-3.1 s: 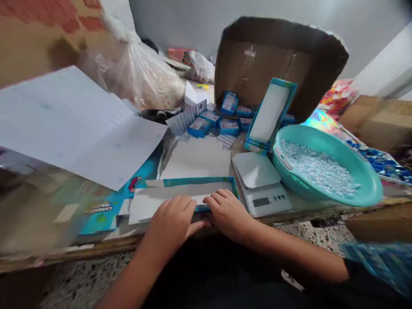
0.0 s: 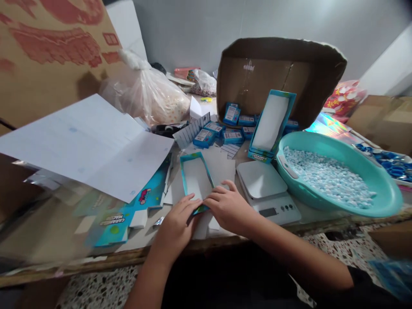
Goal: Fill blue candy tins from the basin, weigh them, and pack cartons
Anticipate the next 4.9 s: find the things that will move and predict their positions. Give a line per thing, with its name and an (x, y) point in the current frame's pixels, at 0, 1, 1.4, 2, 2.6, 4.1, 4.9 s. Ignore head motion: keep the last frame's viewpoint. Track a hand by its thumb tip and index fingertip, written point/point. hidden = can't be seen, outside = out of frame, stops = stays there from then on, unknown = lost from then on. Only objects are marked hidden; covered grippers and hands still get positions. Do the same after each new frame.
blue display carton tray: (196, 179) (201, 182) (201, 182) (276, 154) outside (225, 152) (223, 155)
stack of nested blue carton trays: (270, 126) (270, 126) (270, 126) (270, 126) (261, 127) (206, 160) (204, 159)
left hand: (198, 213)/(204, 203) (200, 215)/(184, 184) (201, 212)/(188, 187) (217, 185)/(217, 181) (238, 137)/(232, 128) (209, 193)/(198, 173) (213, 174)/(198, 159)
right hand: (213, 208)/(207, 208) (208, 215)/(209, 214) (208, 215)/(209, 216) (289, 204)/(283, 201) (367, 220)/(366, 218) (223, 189)/(216, 194) (213, 208)/(212, 198)

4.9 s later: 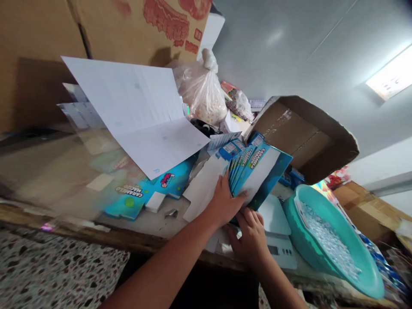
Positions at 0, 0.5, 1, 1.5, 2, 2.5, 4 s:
blue display carton tray: (261, 179) (283, 174) (292, 182) (306, 188) (303, 189) (318, 185) (317, 181)
stack of nested blue carton trays: (245, 174) (254, 171) (254, 176) (259, 178) (260, 177) (271, 175) (276, 170)
left hand: (245, 190)/(230, 169) (261, 225)/(261, 196) (241, 189)/(234, 168) (249, 201)/(248, 169) (248, 200)/(245, 170) (262, 203)/(265, 172) (277, 200)/(283, 167)
right hand: (230, 223)/(230, 212) (265, 199)/(265, 182) (262, 204)/(267, 193) (266, 214)/(270, 199) (264, 216)/(268, 200) (261, 215)/(266, 199) (254, 220)/(254, 206)

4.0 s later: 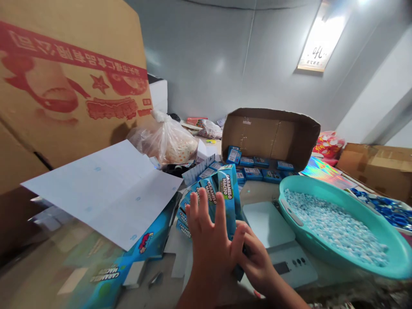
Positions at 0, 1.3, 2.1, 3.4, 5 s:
blue display carton tray: (230, 202) (263, 151) (268, 168) stops
stack of nested blue carton trays: (209, 199) (249, 156) (253, 169) stops
blue and white foldable carton blank: (180, 253) (180, 253) (214, 226) (212, 235) (232, 264)
left hand: (241, 218)/(221, 191) (225, 280)/(220, 248) (228, 273)/(235, 260) (207, 249)/(160, 221) (208, 303)/(189, 256)
right hand: (234, 247)/(227, 232) (254, 185)/(253, 179) (243, 255)/(230, 242) (272, 240)/(259, 246) outside

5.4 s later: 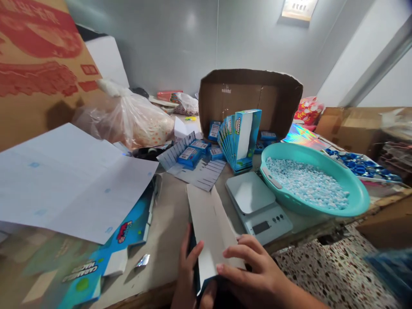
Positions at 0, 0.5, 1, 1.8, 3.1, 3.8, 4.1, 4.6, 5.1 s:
blue and white foldable carton blank: (211, 230) (216, 231) (219, 228) (213, 229) (196, 221) (190, 209) (187, 203) (190, 216) (187, 220)
left hand: (212, 273)/(201, 241) (206, 280)/(193, 235) (199, 272)/(194, 232) (203, 249)/(187, 228) unknown
right hand: (231, 273)/(221, 269) outside/(217, 298) (211, 300)/(205, 267) (241, 294)/(240, 269) (191, 306)/(179, 307) (209, 244)/(193, 232) (191, 215)/(189, 215) (190, 229)/(200, 225) (204, 239)/(204, 232)

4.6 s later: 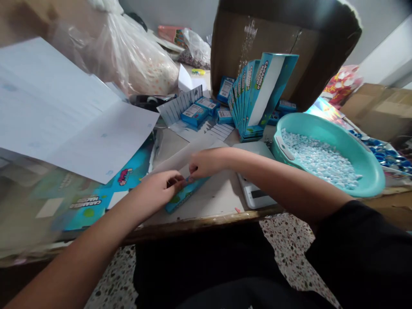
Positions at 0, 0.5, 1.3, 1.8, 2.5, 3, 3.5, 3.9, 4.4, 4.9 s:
blue and white foldable carton blank: (190, 172) (186, 175) (189, 172) (174, 149) (178, 182) (178, 187) (179, 191) (173, 191) (177, 191) (178, 191)
left hand: (186, 182)/(182, 188) (198, 201)/(185, 208) (199, 191)/(183, 200) unknown
right hand: (189, 183)/(199, 181) (202, 194)/(202, 188) (197, 194)/(200, 183) (196, 172)/(192, 150) (194, 198)/(190, 174) (193, 204)/(195, 183) (196, 203)/(195, 190) (193, 203)/(207, 191) (194, 205)/(210, 196) (195, 206)/(212, 197)

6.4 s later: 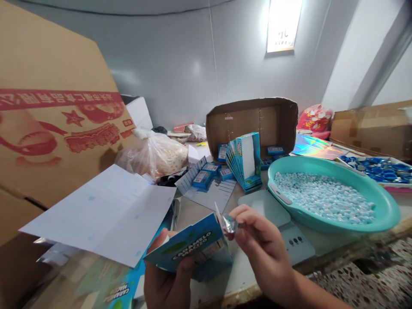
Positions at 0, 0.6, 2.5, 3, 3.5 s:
blue and white foldable carton blank: (190, 246) (186, 241) (203, 226) (197, 226) (189, 226)
left hand: (184, 248)/(163, 234) (183, 245)/(154, 225) (223, 260)/(219, 238) unknown
right hand: (238, 231)/(236, 234) (229, 276)/(226, 280) unknown

